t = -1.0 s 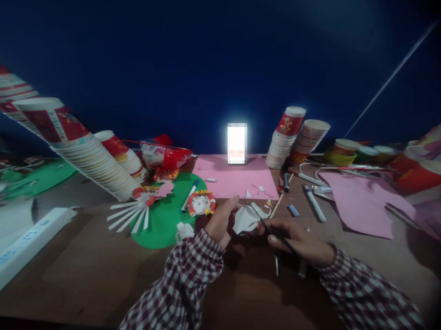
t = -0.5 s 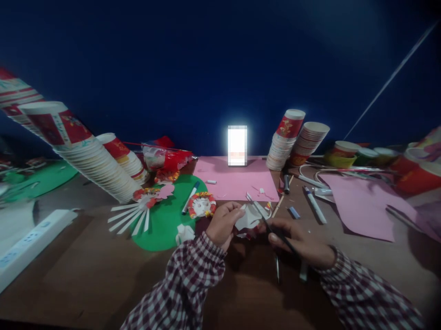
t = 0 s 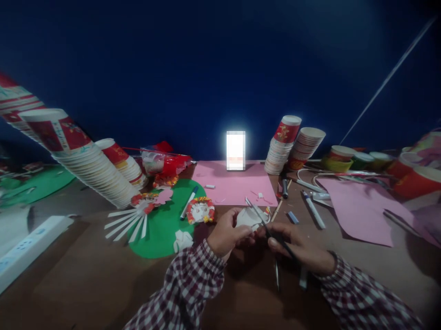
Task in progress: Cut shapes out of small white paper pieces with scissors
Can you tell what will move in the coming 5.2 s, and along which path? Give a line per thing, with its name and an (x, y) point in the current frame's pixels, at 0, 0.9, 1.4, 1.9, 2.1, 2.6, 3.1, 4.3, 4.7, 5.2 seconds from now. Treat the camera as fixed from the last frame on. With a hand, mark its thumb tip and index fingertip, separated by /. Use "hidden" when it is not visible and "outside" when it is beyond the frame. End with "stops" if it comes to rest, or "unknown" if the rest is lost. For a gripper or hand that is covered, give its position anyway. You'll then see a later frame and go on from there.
white paper cutout: (249, 220) (246, 227) (246, 230) (246, 229) (246, 228) (248, 226) (247, 225) (251, 227) (252, 228) (254, 230)
left hand: (257, 226)/(249, 214) (255, 222)/(249, 223) (257, 224)/(250, 226) (254, 223)/(250, 225) (254, 222)/(250, 224) (256, 221)/(254, 222) (255, 219)/(252, 221) (254, 219)/(247, 224) (255, 220)/(250, 216) (254, 217)/(247, 226)
right hand: (267, 241)/(256, 236) (266, 247)/(256, 246) (268, 249)/(257, 247) (265, 251)/(258, 248) (266, 249)/(257, 247) (269, 245)/(259, 247) (266, 245)/(256, 244) (262, 246)/(253, 241) (261, 244)/(252, 238) (263, 242)/(251, 235)

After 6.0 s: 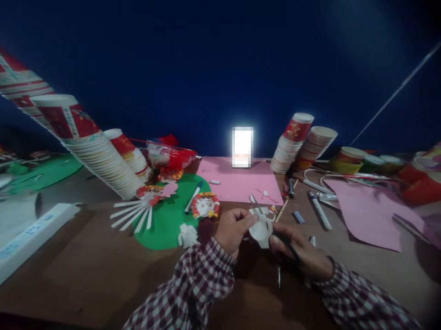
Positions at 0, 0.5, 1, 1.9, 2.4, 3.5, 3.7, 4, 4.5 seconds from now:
left hand: (261, 215)/(253, 222) (263, 215)/(256, 216) (264, 216)/(255, 216) (263, 216)/(254, 221) (262, 216)/(253, 222) (263, 217)/(261, 220) (261, 213)/(257, 213) (259, 212)/(261, 219) (261, 212)/(254, 219)
right hand: (270, 240)/(256, 232) (269, 241)/(258, 233) (271, 238)/(258, 233) (269, 239)/(257, 235) (270, 239)/(258, 237) (276, 242)/(260, 240) stops

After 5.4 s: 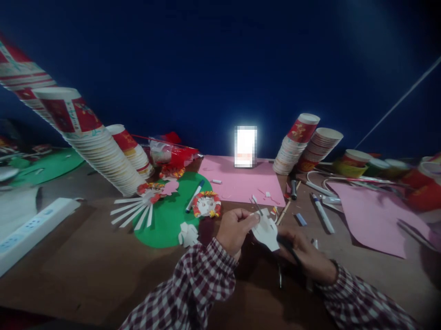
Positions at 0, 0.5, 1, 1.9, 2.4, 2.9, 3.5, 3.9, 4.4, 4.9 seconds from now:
right hand: (272, 250)/(260, 245) (271, 249)/(258, 241) (269, 248)/(258, 239) (266, 246)/(265, 245) (265, 247)/(273, 252) (265, 243)/(274, 250) (265, 242)/(274, 252) (265, 246)/(272, 250) (265, 246)/(269, 247) (265, 247)/(266, 246)

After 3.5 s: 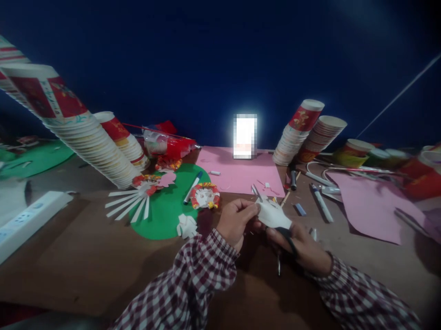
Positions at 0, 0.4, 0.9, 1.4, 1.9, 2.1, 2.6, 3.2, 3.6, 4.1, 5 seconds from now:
black-handled scissors: (274, 225) (276, 226) (275, 226) (276, 226) (285, 210) (292, 212) (299, 213) (307, 222) (301, 234) (288, 207) (281, 206)
white paper cutout: (272, 214) (272, 216) (271, 216) (270, 218) (269, 219) (271, 224) (280, 212) (270, 245) (261, 234) (262, 200) (248, 184)
left hand: (264, 204)/(257, 209) (262, 205)/(256, 209) (262, 205)/(256, 209) (262, 205)/(257, 210) (261, 203)/(254, 208) (267, 207)/(259, 211) (287, 221)/(274, 214) (272, 247)/(270, 244) (270, 235)/(267, 225) (265, 203)/(256, 205) (251, 190)/(243, 195)
right hand: (266, 232)/(274, 241) (265, 236)/(273, 239) (265, 236)/(270, 237) (266, 237)/(266, 235) (281, 216)/(273, 213) (281, 223)/(275, 209) (286, 219)/(282, 204) (293, 230)/(284, 209) (288, 256)/(279, 227) (273, 217)/(272, 197) (274, 215)/(268, 207)

